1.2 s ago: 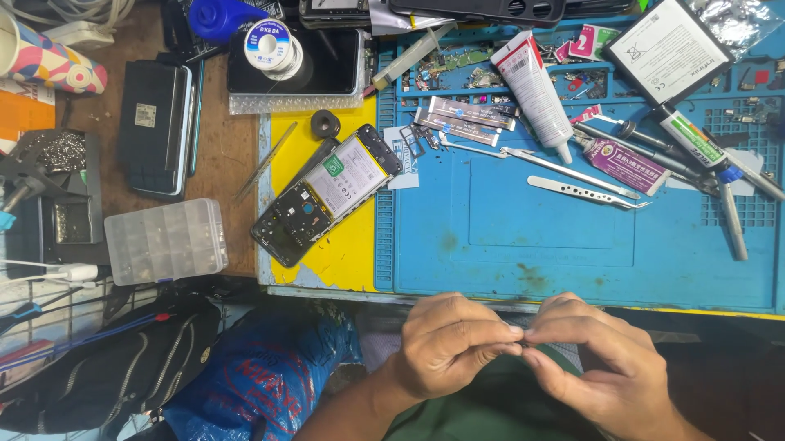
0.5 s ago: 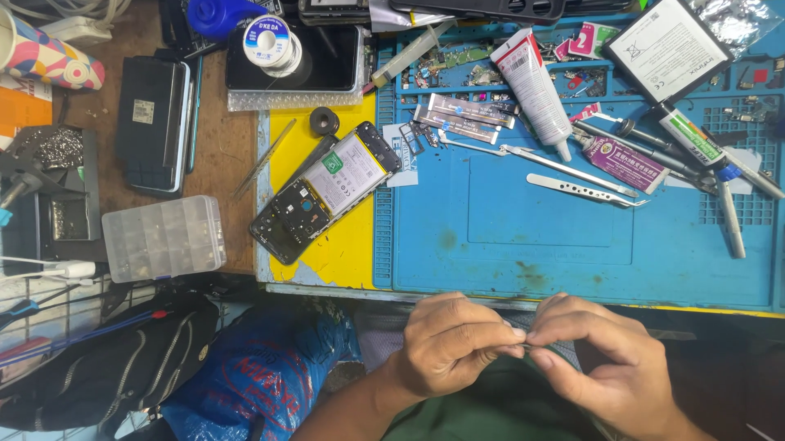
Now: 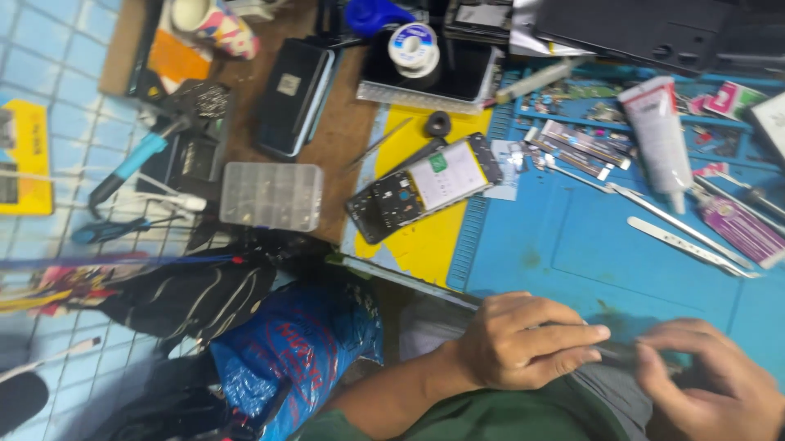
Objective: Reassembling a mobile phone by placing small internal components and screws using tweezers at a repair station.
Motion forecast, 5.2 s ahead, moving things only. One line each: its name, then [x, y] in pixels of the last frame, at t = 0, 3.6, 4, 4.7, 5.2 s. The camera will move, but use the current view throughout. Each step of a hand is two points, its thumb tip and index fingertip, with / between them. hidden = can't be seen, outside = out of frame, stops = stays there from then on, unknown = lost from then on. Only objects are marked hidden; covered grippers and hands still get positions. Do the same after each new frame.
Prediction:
black phone back housing: [417, 154] [417, 184] [424, 190] [600, 281] [559, 262]
tiny dark side-button piece: [619, 348] hidden hidden [661, 280] [577, 250]
left hand: [592, 350]/[598, 329] [430, 209]/[410, 175] [439, 218]/[419, 164] [593, 334]/[611, 272] [545, 233]/[550, 233]
right hand: [643, 350]/[645, 343] [710, 316]/[713, 326] [692, 309]/[697, 314] [669, 275]/[674, 280] [589, 247]/[597, 253]

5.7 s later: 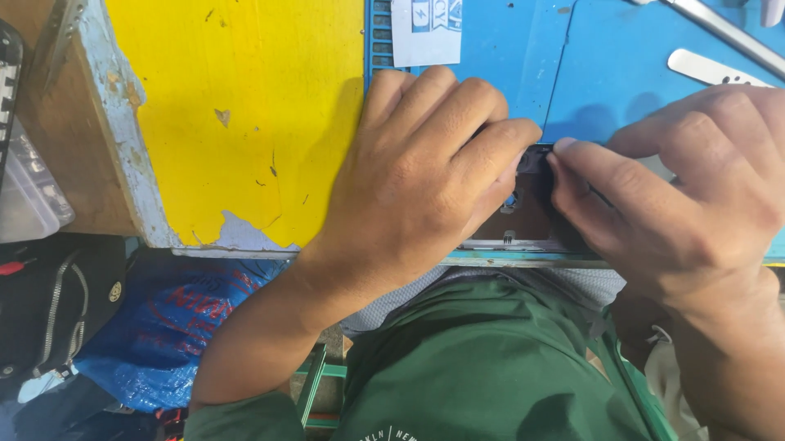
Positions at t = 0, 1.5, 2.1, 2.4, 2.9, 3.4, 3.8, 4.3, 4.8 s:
black phone back housing: [540, 196] [557, 201] [556, 200] [554, 198] [546, 198] [549, 192] [551, 191] [563, 216] [563, 194]
left hand: [497, 123]/[513, 147] [511, 114]/[514, 150] [519, 118]/[515, 151] [514, 117]/[521, 144] [511, 121]/[522, 135] [520, 113]/[518, 133] [525, 104]/[523, 127] [559, 130]/[553, 133] [560, 92]/[533, 123]
right hand: [569, 142]/[570, 150] [561, 142]/[579, 147] [572, 159]/[551, 167] [564, 166]/[554, 159] [560, 162]/[547, 155] [572, 172]/[552, 155] [571, 206]/[572, 185] [573, 225]/[580, 206] [579, 191]/[583, 173]

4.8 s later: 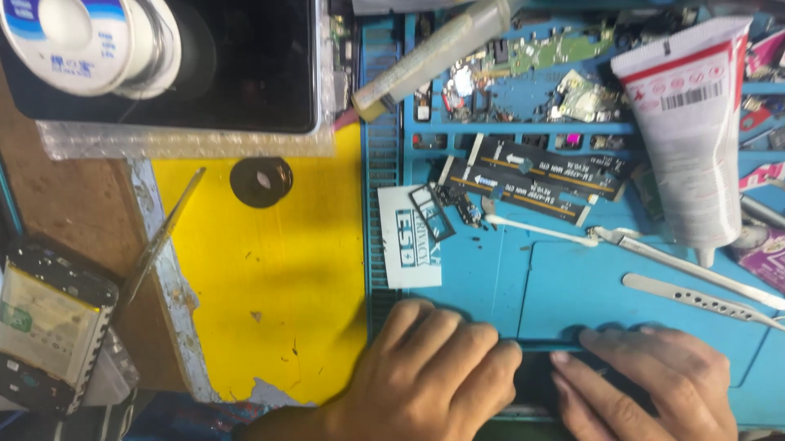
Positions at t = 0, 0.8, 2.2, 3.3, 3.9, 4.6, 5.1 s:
black phone back housing: [536, 386] [555, 391] [571, 396] [566, 402] [556, 379] stops
left hand: [510, 356]/[496, 358] [491, 332]/[485, 364] [505, 323]/[513, 376] [535, 374]/[516, 386] [500, 407]/[497, 435] outside [458, 414]/[461, 374]
right hand: [556, 370]/[558, 355] [568, 440]/[580, 376] [567, 439]/[587, 377] [565, 438]/[585, 390] [591, 387]/[593, 342] outside outside

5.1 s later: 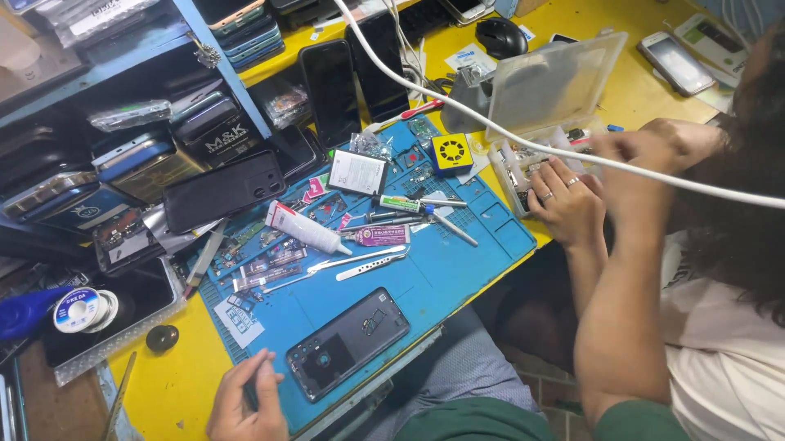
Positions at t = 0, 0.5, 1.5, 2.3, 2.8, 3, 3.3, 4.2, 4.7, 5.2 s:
white and red glue tube: [304, 228] [304, 228] [304, 228] [304, 228] [304, 228] [304, 228] [304, 228] [296, 226] [317, 204] [360, 137]
left hand: [270, 364]/[271, 351] [257, 367]/[259, 354] [253, 368]/[277, 385] [272, 363]/[282, 394] [267, 361]/[285, 390] [264, 364]/[283, 389] [272, 360]/[287, 390] [262, 358]/[281, 384] [258, 355]/[279, 380] [267, 350]/[284, 376]
right hand: [581, 158]/[567, 150] [606, 140]/[609, 143] [408, 262]/[411, 270] [403, 265]/[408, 272] [402, 268]/[407, 276] [401, 267]/[405, 276] [402, 262]/[406, 272] [329, 263]/[328, 232] [351, 211]/[339, 194] [394, 157]/[398, 142]

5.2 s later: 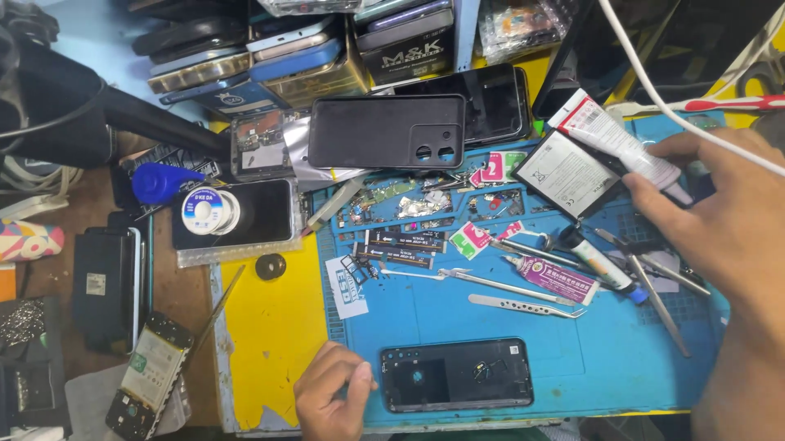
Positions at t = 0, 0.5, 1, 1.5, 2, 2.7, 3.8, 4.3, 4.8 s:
white and red glue tube: [616, 142] [571, 226] stops
thin blue side-button strip: hidden hidden hidden hidden [458, 315] [465, 333] stops
left hand: [365, 360]/[371, 388] [365, 359]/[372, 385] [363, 363]/[370, 387] [359, 363]/[368, 389] [457, 340]/[449, 324] [462, 343]/[456, 325] [458, 342]/[450, 329] stops
right hand: [633, 175]/[657, 156] [543, 215]/[552, 210] [525, 207]/[515, 210] [504, 223]/[514, 219] [467, 324]/[472, 316] [475, 341]/[480, 327] stops

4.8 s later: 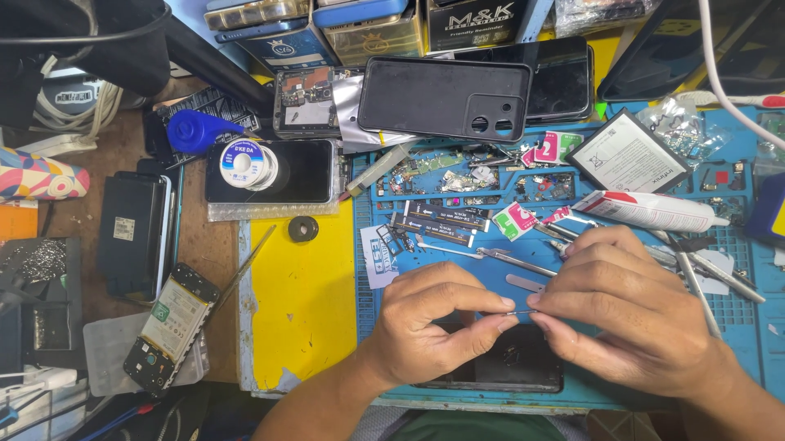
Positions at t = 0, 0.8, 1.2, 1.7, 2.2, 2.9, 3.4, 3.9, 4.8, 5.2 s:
white and red glue tube: [648, 212] [648, 212] [648, 212] [648, 212] [670, 196] [627, 210] stops
thin blue side-button strip: [520, 312] [521, 316] [518, 311] [505, 302] [509, 303] [507, 302] [507, 300] [541, 252] [560, 226] [556, 229]
left hand: [513, 320]/[506, 307] [511, 316]/[507, 309] [505, 316]/[502, 310] [498, 304]/[490, 302] [501, 304]/[496, 302] [501, 302]/[494, 300] [499, 302]/[493, 297] [495, 307]/[465, 323] unknown
right hand: [531, 320]/[540, 308] [531, 321]/[537, 305] [633, 245]/[641, 230] [659, 179]/[665, 168] [622, 195]/[634, 171] [514, 317]/[510, 299] [521, 310]/[519, 291] [551, 263]/[557, 253] [568, 227]/[573, 221] [564, 228]/[572, 228]

